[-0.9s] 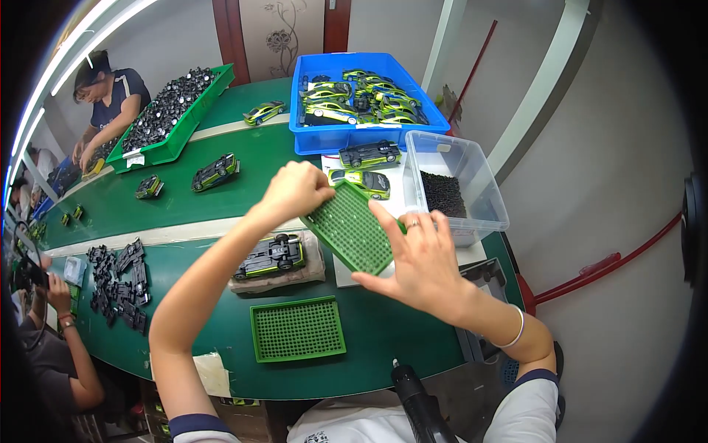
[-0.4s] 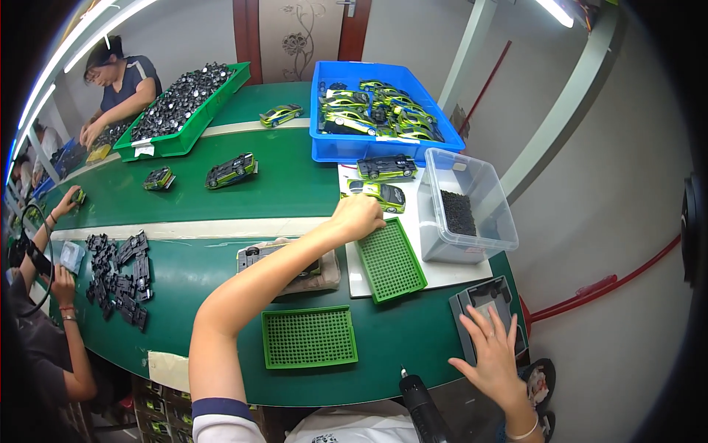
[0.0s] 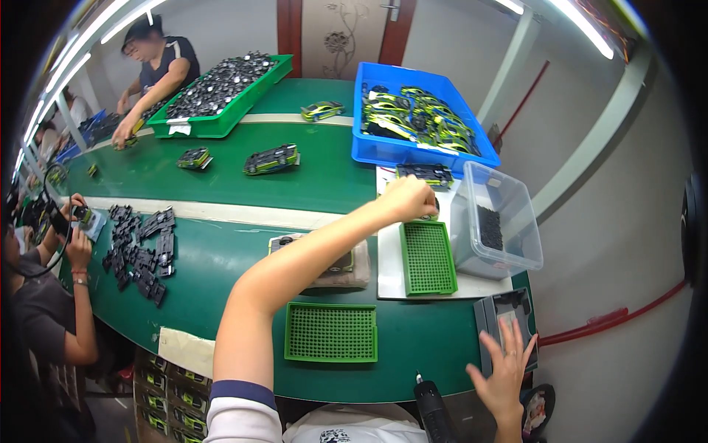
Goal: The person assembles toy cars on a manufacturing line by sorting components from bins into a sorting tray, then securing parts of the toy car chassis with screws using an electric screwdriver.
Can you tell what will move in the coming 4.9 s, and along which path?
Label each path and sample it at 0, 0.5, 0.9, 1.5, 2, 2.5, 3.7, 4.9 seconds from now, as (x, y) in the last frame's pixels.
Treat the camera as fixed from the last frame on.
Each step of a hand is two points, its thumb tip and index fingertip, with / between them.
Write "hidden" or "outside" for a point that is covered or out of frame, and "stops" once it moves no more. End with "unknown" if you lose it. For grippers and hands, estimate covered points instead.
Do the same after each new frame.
green perforated screw tray: (427, 258) (433, 274) stops
black electric screwdriver: (434, 413) (499, 400) (502, 332) (496, 286) (396, 253) (384, 259) (381, 257) (421, 201)
lime-green and black toy car: (315, 255) (315, 255) (315, 255) (315, 255) (319, 254) (319, 255) (319, 255) (323, 273)
lime-green and black toy car: (272, 159) (287, 157) (287, 188) (275, 214) (269, 222) stops
left hand: (432, 211)/(427, 207) (278, 175)/(269, 155) (281, 209)/(271, 191) (283, 249)/(277, 233) (307, 287)/(305, 223) (305, 289)/(306, 227) (308, 289)/(312, 239) (305, 296)/(321, 266)
right hand: (473, 370)/(485, 337) (476, 409)/(492, 383) (509, 348)/(495, 323) (507, 320)/(504, 226) (377, 298)/(368, 223) (357, 310)/(347, 240) (372, 326)/(345, 238) (407, 242)/(382, 191)

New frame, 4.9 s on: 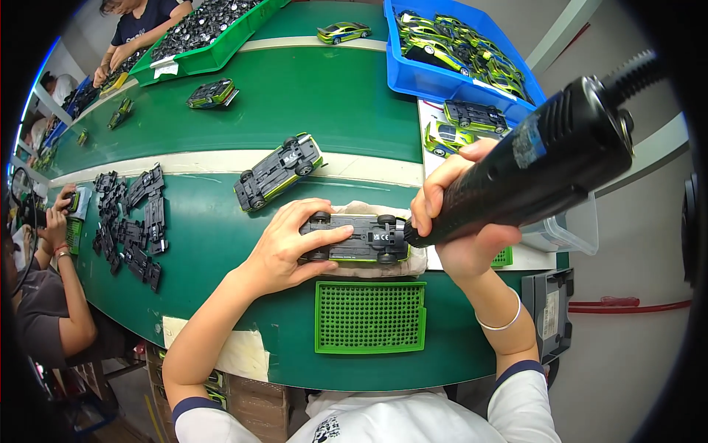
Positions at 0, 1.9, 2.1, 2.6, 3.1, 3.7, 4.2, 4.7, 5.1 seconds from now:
black electric screwdriver: (522, 172) (469, 268) (334, 147) (309, 138) (299, 154) (637, 200) (635, 197) (618, 180) (625, 181)
lime-green and black toy car: (354, 238) (350, 236) (346, 240) (336, 242) (335, 249) (370, 229) (163, 112) (263, 121) (336, 121)
left hand: (330, 266)/(352, 231) (312, 260)/(298, 233) (312, 262)/(300, 238) (313, 261)/(299, 236) (314, 265)/(300, 240) (346, 263)/(336, 203) (167, 135)/(170, 92) (285, 110)/(301, 71) (328, 135)/(345, 90)
right hand: (525, 250)/(456, 143) (538, 423)/(466, 134) (442, 331)/(313, 80) (295, 241)/(283, 130) (297, 254)/(276, 141) unknown

